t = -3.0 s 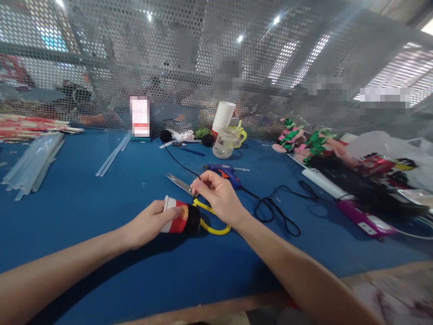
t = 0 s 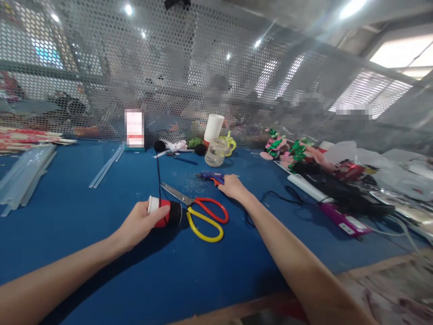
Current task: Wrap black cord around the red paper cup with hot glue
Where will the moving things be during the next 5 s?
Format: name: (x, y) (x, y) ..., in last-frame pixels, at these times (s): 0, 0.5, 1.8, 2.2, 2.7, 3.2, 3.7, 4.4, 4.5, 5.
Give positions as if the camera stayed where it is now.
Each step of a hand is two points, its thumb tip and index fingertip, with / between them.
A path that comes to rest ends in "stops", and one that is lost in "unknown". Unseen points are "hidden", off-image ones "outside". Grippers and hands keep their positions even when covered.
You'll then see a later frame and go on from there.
red and white paper cup: (164, 214) (164, 212) (160, 207) (160, 206) (158, 206) (157, 207) (162, 209) (165, 211) (164, 210) (161, 208)
blue hot glue gun: (216, 179) (217, 170) (201, 206) (196, 212) (191, 219) (193, 216) (198, 205) (200, 200) (201, 201) (199, 208)
left hand: (171, 206)/(163, 217) (168, 203)/(158, 218) (162, 197)/(157, 213) (161, 197)/(164, 207) (159, 192)/(159, 202) (159, 192)/(160, 201) (163, 199)/(162, 214) (163, 207)/(159, 222) (162, 206)/(156, 220) (161, 199)/(159, 213)
right hand: (218, 178)/(219, 175) (211, 183)/(209, 184) (198, 215)/(198, 221) (196, 218)/(200, 224) (195, 223)/(198, 229) (195, 220)/(196, 225) (198, 214)/(200, 220) (199, 210)/(197, 214) (199, 211)/(198, 216) (200, 217)/(204, 225)

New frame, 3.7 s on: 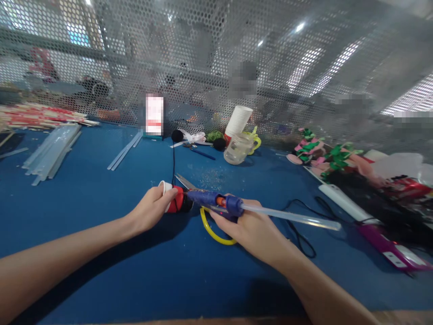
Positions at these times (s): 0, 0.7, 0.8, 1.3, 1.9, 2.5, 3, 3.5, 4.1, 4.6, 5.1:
red and white paper cup: (176, 200) (179, 202) (178, 201) (175, 198) (173, 196) (175, 195) (181, 199) (174, 192) (178, 197) (179, 201) (184, 208)
blue hot glue gun: (220, 202) (222, 197) (223, 199) (221, 205) (212, 214) (223, 203) (226, 196) (234, 172) (235, 175) stops
black cord: (174, 169) (175, 170) (174, 170) (173, 168) (173, 167) (173, 166) (177, 169) (172, 164) (174, 167) (189, 166) (202, 163)
left hand: (178, 189)/(175, 204) (177, 197)/(172, 212) (176, 196)/(169, 210) (176, 189)/(173, 203) (175, 183)/(177, 193) (176, 187)/(177, 201) (180, 199)/(173, 213) (173, 185)/(172, 198) (177, 194)/(171, 208) (180, 196)/(174, 208) (186, 200)/(179, 213)
right hand: (216, 211)/(217, 217) (217, 207)/(214, 211) (218, 208)/(214, 212) (218, 214)/(222, 224) (213, 218)/(216, 227) (217, 212)/(216, 218) (218, 206)/(217, 211) (230, 174)/(230, 183) (208, 171)/(208, 181) (185, 173)/(187, 181) (200, 167)/(203, 175)

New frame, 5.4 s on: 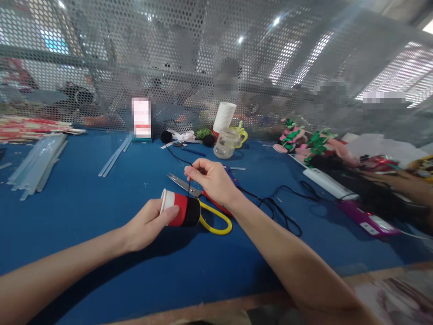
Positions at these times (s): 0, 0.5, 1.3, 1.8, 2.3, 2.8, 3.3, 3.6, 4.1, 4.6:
red and white paper cup: (180, 209) (180, 209) (177, 209) (167, 200) (169, 205) (173, 208) (172, 205) (172, 203) (170, 200) (169, 200)
blue hot glue gun: (230, 174) (230, 174) (230, 174) (230, 174) (230, 174) (230, 174) (220, 171) (224, 157) (218, 193) (213, 203)
black cord: (184, 166) (180, 168) (171, 170) (167, 168) (164, 170) stops
left hand: (178, 207)/(175, 222) (177, 209)/(170, 225) (176, 203)/(177, 213) (167, 185)/(171, 194) (171, 185)/(173, 199) (177, 198)/(175, 211) (176, 199)/(167, 214) (175, 197)/(169, 213) (171, 191)/(166, 207) (172, 190)/(168, 207)
right hand: (186, 168)/(190, 177) (181, 176)/(186, 186) (178, 182)/(182, 191) (179, 209)/(177, 188) (180, 225)/(180, 193) (176, 227)/(174, 185) (223, 175)/(224, 174) (225, 171)/(226, 163) (209, 204)/(210, 209) (207, 211)/(209, 216)

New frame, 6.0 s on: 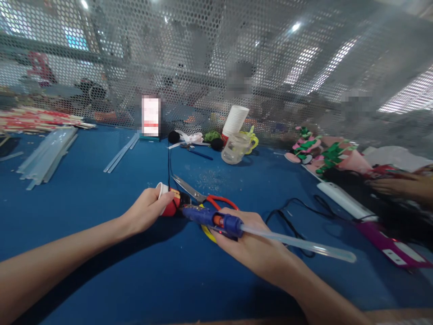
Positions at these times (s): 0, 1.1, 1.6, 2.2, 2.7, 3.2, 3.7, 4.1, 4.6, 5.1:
red and white paper cup: (173, 201) (173, 204) (175, 205) (174, 205) (173, 203) (173, 203) (174, 204) (174, 205) (174, 207) (178, 212)
blue hot glue gun: (217, 220) (223, 212) (221, 204) (222, 211) (218, 221) (219, 219) (230, 188) (226, 172) (229, 180) (229, 180)
black cord: (169, 172) (172, 172) (172, 174) (170, 173) (171, 172) (171, 172) (173, 172) (170, 172) (172, 174) (193, 166)
left hand: (175, 192)/(168, 209) (176, 197)/(163, 213) (176, 200)/(166, 216) (176, 197)/(164, 213) (174, 193)/(165, 210) (175, 193)/(165, 210) (176, 195)/(165, 212) (176, 199)/(163, 215) (176, 207)/(165, 222) (178, 200)/(169, 217)
right hand: (215, 226)/(218, 233) (217, 219)/(225, 228) (216, 211)/(216, 219) (217, 217)/(219, 225) (217, 226)/(218, 233) (217, 226)/(219, 233) (222, 200)/(229, 207) (221, 172)/(227, 183) (190, 178)/(195, 190) (191, 175)/(195, 183)

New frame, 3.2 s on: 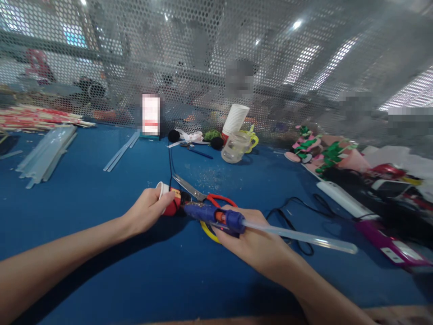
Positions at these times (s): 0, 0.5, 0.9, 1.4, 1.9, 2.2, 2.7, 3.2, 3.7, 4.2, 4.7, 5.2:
red and white paper cup: (173, 201) (174, 202) (173, 204) (174, 206) (177, 210) (181, 218) (182, 221) (183, 221) (183, 222) (167, 193) (172, 199) (176, 202)
blue hot glue gun: (219, 218) (231, 187) (226, 170) (229, 178) stops
black cord: (170, 171) (172, 170) (170, 171) (171, 173) (193, 165) (195, 165) (189, 171) (192, 169) (183, 174) (170, 162) (170, 166) (171, 168)
left hand: (175, 192)/(165, 209) (176, 194)/(165, 210) (176, 198)/(163, 213) (176, 206)/(165, 220) (177, 199)/(169, 215) (183, 204)/(172, 222) (181, 213)/(167, 233) (182, 211)/(169, 230) (179, 219)/(167, 239) (166, 180)/(175, 186) (172, 186)/(179, 198) (174, 196)/(171, 211)
right hand: (217, 225)/(218, 232) (222, 198)/(228, 206) (221, 171)/(226, 182) (190, 176)/(195, 189) (191, 174)/(195, 182) (194, 175)/(199, 184) (188, 183)/(196, 193) (192, 181)/(199, 191) (182, 194)/(190, 202) (203, 196)/(197, 171) (210, 196)/(206, 183) (214, 208)/(213, 196)

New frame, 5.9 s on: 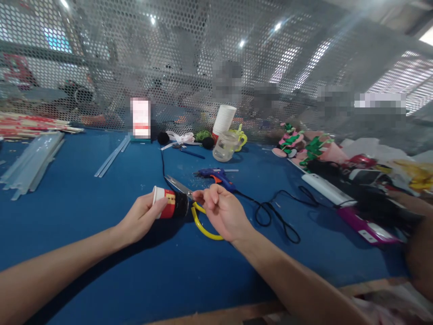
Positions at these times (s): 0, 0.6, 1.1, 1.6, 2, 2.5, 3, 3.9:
blue hot glue gun: (217, 176) (217, 176) (217, 176) (217, 176) (214, 174) (210, 185) (203, 198) (200, 211)
left hand: (167, 198)/(169, 210) (166, 198)/(172, 207) (168, 190)/(173, 203) (170, 196)/(170, 207) (165, 201)/(157, 212) (166, 197)/(155, 208) (170, 190)/(163, 204) (168, 189)/(169, 197)
right hand: (208, 202)/(218, 203) (195, 197)/(192, 190) (185, 215)/(182, 192) (200, 186)/(199, 178) (217, 178)/(219, 173) (207, 195)/(203, 196) (202, 208)/(201, 214) (203, 217)/(206, 224)

